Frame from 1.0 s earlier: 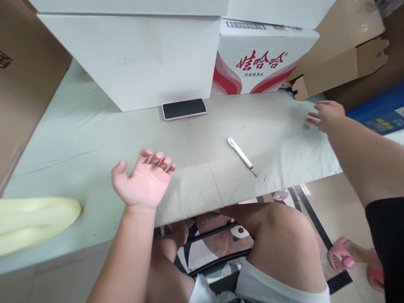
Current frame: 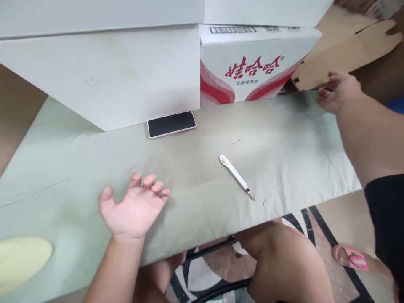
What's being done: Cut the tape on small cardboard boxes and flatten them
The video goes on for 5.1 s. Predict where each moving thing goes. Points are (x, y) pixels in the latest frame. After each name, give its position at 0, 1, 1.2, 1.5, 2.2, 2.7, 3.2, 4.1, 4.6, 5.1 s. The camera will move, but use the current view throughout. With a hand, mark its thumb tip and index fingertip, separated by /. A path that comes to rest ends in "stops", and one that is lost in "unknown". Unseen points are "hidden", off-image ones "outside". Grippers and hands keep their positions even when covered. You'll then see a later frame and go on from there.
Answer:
flattened brown cardboard box: (344, 49) (310, 82) stops
white utility knife: (235, 175) (208, 181) (184, 186) (168, 182) (60, 153) outside outside outside (274, 240) (269, 254)
small taped cardboard box: hidden (47, 51) (47, 51) (47, 51) (47, 51) (53, 98) (110, 124) (169, 197) (167, 199) (172, 197)
left hand: (108, 182)/(132, 182) (58, 232)/(88, 229) (52, 230)/(80, 231) (47, 219)/(71, 220) (54, 216)/(52, 221) (46, 218)/(48, 222) (7, 248)/(26, 248) (52, 234)/(78, 227) unknown
right hand: (327, 82)/(319, 73) (210, 183)/(203, 176) (194, 191)/(180, 186) (177, 194)/(174, 179) (83, 171)/(86, 158) outside (45, 148)/(52, 144) (241, 286)/outside (247, 242)/(265, 262) (240, 249)/(256, 267)

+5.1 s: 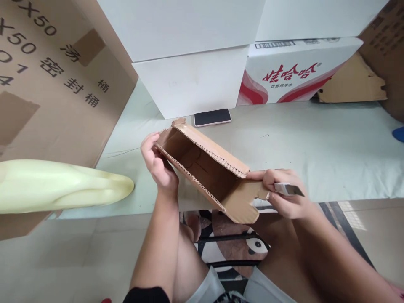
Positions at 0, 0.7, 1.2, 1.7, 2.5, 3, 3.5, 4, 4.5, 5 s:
white utility knife: (285, 189) (274, 167) (273, 147) (276, 156) (306, 150) (302, 150) (284, 143) (284, 146) (277, 146) (259, 145)
small taped cardboard box: (205, 171) (207, 157) (209, 162) (192, 134) (228, 147) (228, 149) (230, 146) (223, 146) (223, 149) (221, 150)
left hand: (154, 157)/(157, 141) (166, 156)/(156, 147) (178, 150)/(185, 142) (165, 140)/(184, 144) (206, 155)/(203, 155) (211, 156)/(216, 154) unknown
right hand: (264, 191)/(275, 197) (244, 171)/(255, 175) (255, 158)/(255, 163) (259, 174)/(254, 173) (303, 159)/(281, 165) (302, 159)/(273, 159) (287, 148)/(268, 154) (281, 156)/(264, 157) (275, 155)/(259, 155) (260, 157)/(251, 159)

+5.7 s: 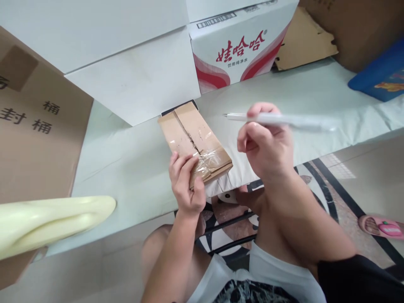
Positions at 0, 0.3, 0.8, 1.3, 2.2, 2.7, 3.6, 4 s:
white utility knife: (284, 121) (241, 148) (250, 165) (233, 178) (230, 185) (233, 180) (230, 180) (220, 177)
small taped cardboard box: (194, 145) (189, 142) stops
left hand: (198, 176)/(199, 159) (203, 176)/(203, 159) (204, 178)/(203, 161) (205, 180)/(205, 160) (208, 180)/(209, 163) stops
right hand: (248, 119)/(241, 121) (222, 146)/(216, 141) (211, 157)/(218, 162) (215, 162)/(220, 164) (210, 160)/(217, 162) (217, 164)/(219, 164) (222, 165)/(225, 166) (220, 166)/(223, 168)

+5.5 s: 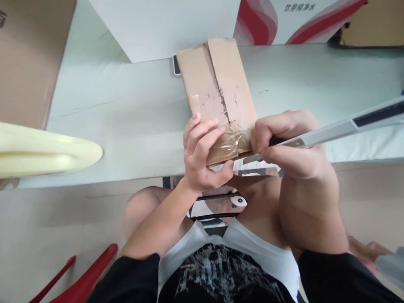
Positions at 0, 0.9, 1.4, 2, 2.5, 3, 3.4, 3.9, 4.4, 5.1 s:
white utility knife: (331, 132) (254, 101) (257, 111) stops
small taped cardboard box: (217, 98) (187, 90) (202, 141) (210, 151) (212, 156) (207, 154) (192, 119) (187, 123) (183, 97) (192, 116)
left hand: (233, 164)/(224, 132) (134, 112)/(137, 98) unknown
right hand: (253, 156)/(273, 161) (250, 120)/(252, 113) (273, 99)/(252, 106) (258, 108)/(240, 120) (258, 106)/(249, 94) (260, 103)/(257, 96) (231, 125)/(236, 103) (256, 106)/(256, 101) (207, 149)/(210, 123) (199, 154)/(209, 149)

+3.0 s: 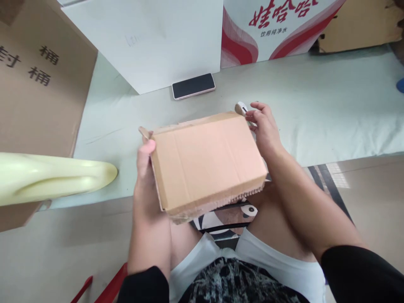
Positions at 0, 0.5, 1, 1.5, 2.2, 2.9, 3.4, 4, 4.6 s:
small taped cardboard box: (207, 165) (191, 137) (186, 141) (180, 122) (189, 136) (166, 153) (165, 151) outside outside
left hand: (147, 143)/(163, 145) (131, 136)/(154, 133) (121, 137)/(138, 144) (117, 145)/(144, 133) (127, 143)/(154, 132) (94, 153)/(140, 122) (86, 152)/(112, 132) (97, 135)/(136, 117) (163, 130)/(158, 145)
right hand: (252, 114)/(248, 108) (227, 137)/(230, 117) (247, 118)/(246, 113) (205, 161)/(206, 139) (200, 166)/(209, 161) (215, 150)/(208, 127) (220, 136)/(224, 108) (324, 80)/(307, 90) (396, 36)/outside

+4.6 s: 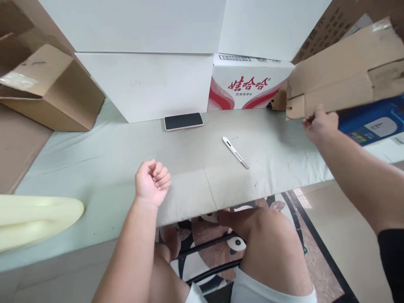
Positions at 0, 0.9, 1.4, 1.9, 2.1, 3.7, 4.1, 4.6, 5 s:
small taped cardboard box: (344, 74) (316, 64) (315, 65) (302, 82) (291, 100) stops
left hand: (156, 161)/(149, 176) (133, 170)/(128, 188) (148, 166)/(146, 185) unknown
right hand: (313, 108)/(316, 105) (303, 112)/(303, 115) (300, 97)/(301, 95) (294, 101)/(297, 95) (286, 113)/(290, 106) unknown

